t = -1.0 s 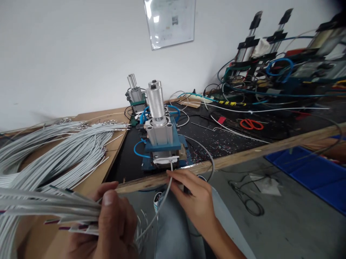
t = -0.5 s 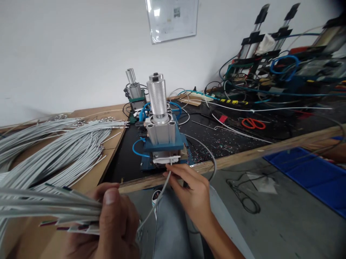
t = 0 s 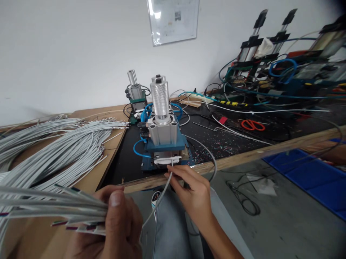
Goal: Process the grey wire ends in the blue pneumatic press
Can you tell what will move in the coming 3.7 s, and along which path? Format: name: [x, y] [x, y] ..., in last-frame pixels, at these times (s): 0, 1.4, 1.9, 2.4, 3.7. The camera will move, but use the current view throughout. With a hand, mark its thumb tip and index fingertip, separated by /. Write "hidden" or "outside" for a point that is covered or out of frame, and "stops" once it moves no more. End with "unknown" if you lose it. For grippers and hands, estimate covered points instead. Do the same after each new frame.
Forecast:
bundle of grey wires: [73, 207] hidden hidden [87, 213] [99, 217]
single grey wire: [164, 191] [178, 245] [181, 233] [170, 194] [168, 193]
right hand: [170, 174]/[165, 167] [182, 244]/[166, 243] [182, 223]/[171, 216] [172, 175]/[166, 169] [170, 173]/[165, 167]

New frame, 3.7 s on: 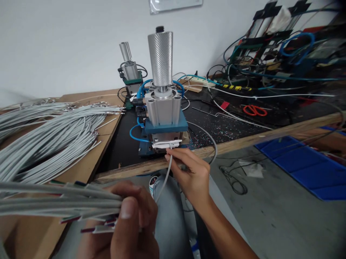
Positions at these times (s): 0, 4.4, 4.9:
bundle of grey wires: [86, 204] [170, 226] [158, 233]
right hand: [169, 157]/[163, 151] [181, 228]/[174, 228] [185, 255]/outside

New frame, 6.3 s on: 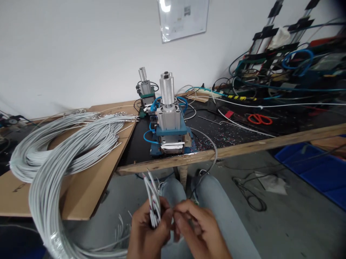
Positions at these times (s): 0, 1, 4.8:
single grey wire: [174, 217] [170, 213] [175, 167]
left hand: [180, 205]/[172, 217] [171, 202]/[168, 211] unknown
right hand: [176, 210]/[172, 223] [170, 211]/[163, 219] [175, 160]/[170, 156]

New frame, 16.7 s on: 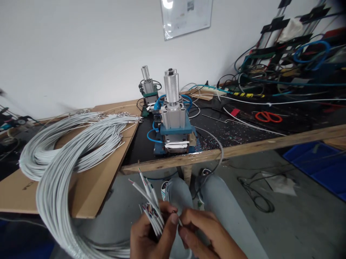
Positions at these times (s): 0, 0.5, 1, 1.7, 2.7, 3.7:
bundle of grey wires: hidden [165, 212] [161, 211] [144, 215] [149, 211] [152, 208]
single grey wire: hidden [185, 241] [179, 239] [168, 246] [172, 241] [171, 218]

